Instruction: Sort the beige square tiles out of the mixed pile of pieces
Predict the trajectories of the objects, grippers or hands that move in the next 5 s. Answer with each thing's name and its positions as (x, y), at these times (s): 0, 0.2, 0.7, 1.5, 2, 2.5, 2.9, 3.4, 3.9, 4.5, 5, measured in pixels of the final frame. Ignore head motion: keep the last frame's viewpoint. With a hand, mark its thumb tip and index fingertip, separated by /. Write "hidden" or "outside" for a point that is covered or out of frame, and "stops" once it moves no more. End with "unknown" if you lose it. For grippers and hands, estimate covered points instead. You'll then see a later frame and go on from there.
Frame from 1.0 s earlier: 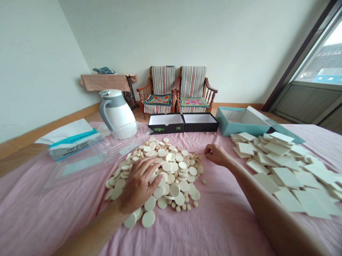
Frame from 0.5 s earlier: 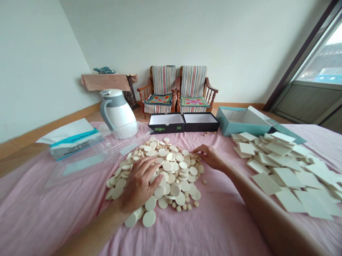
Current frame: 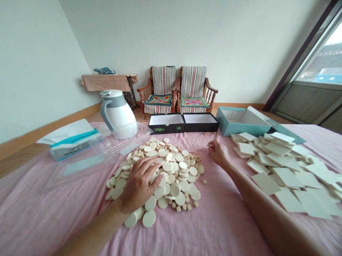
right hand: (211, 148)/(208, 145) (206, 150)/(203, 149) (202, 159)/(199, 156) (199, 158)/(196, 157) (200, 153)/(198, 152) (202, 154)/(200, 154) (199, 153)/(195, 153) (199, 154)/(198, 155) (194, 157)/(190, 156) (197, 159)/(192, 159) (205, 146)/(203, 143)

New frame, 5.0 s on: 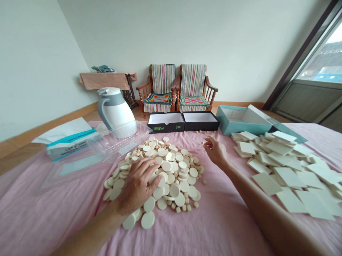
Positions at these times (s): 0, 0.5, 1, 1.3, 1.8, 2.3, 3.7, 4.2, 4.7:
small wooden bead: hidden hidden hidden hidden hidden hidden (211, 187) (209, 186) (208, 148)
right hand: (205, 145)/(203, 142) (196, 158)/(191, 157) (195, 154)/(191, 152) (190, 156)/(189, 156) (201, 148)/(201, 148) (202, 166)/(201, 166) (210, 149)/(206, 147) (212, 191)/(213, 190) (210, 150)/(206, 150)

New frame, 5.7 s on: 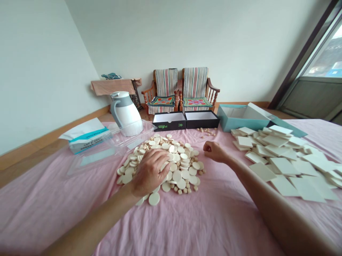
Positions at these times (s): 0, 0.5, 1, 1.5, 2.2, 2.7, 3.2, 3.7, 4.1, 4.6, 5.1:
round beige disc: (196, 166) (196, 166) (196, 166) (204, 157) (214, 148) stops
round beige disc: hidden hidden hidden hidden hidden hidden (202, 148) (218, 155) stops
round beige disc: hidden hidden hidden hidden hidden hidden hidden hidden (191, 154) (218, 142) (219, 152)
left hand: (170, 163)/(173, 160) (184, 185)/(183, 175) (179, 176)/(181, 171) stops
right hand: (207, 152)/(205, 152) (197, 160)/(195, 159) (202, 162)/(201, 158) (207, 157)/(205, 158) (200, 155)/(195, 149) (202, 152)/(196, 146) (203, 149)/(200, 145) (193, 155)/(186, 147) (190, 156)/(185, 152) (216, 141)/(218, 141) (195, 157)/(189, 154)

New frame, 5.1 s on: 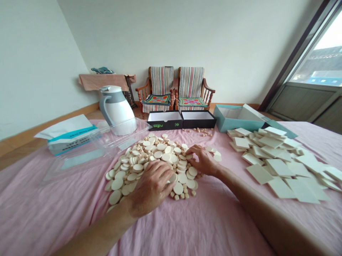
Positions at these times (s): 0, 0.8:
round beige disc: (189, 156) (221, 153)
right hand: (192, 159)/(186, 156) (187, 150)/(181, 143)

